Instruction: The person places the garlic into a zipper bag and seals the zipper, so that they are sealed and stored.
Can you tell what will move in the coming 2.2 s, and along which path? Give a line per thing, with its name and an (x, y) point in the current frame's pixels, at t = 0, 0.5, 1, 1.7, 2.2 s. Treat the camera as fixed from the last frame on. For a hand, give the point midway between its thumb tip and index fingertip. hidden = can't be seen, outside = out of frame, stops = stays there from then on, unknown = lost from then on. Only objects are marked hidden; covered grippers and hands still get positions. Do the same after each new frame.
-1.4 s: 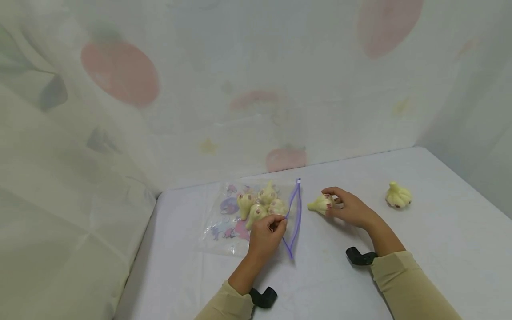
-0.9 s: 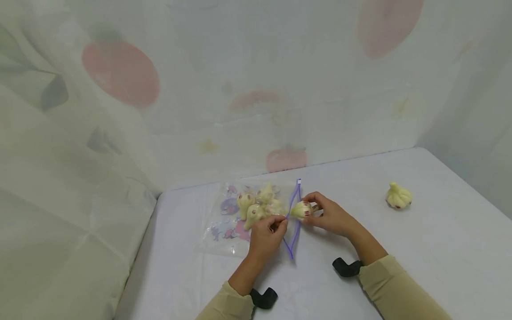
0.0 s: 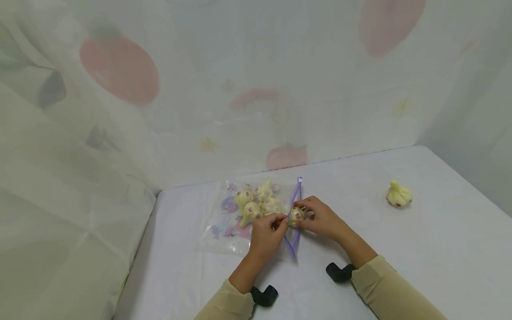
garlic bulb: (297, 216) (292, 214) (279, 211) (273, 211) (273, 211)
right hand: (289, 215) (288, 219) (285, 223) (293, 218) (347, 172)

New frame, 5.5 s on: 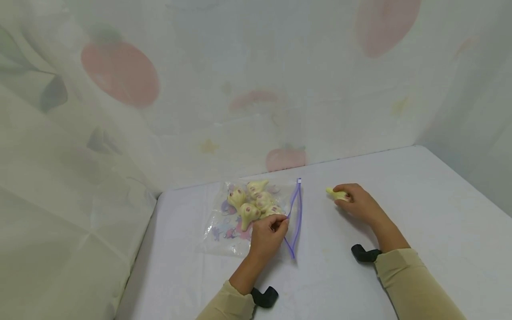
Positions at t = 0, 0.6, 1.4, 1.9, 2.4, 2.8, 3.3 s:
right hand: (331, 197) (329, 205) (330, 207) (331, 207) (328, 199) (325, 194) (321, 197)

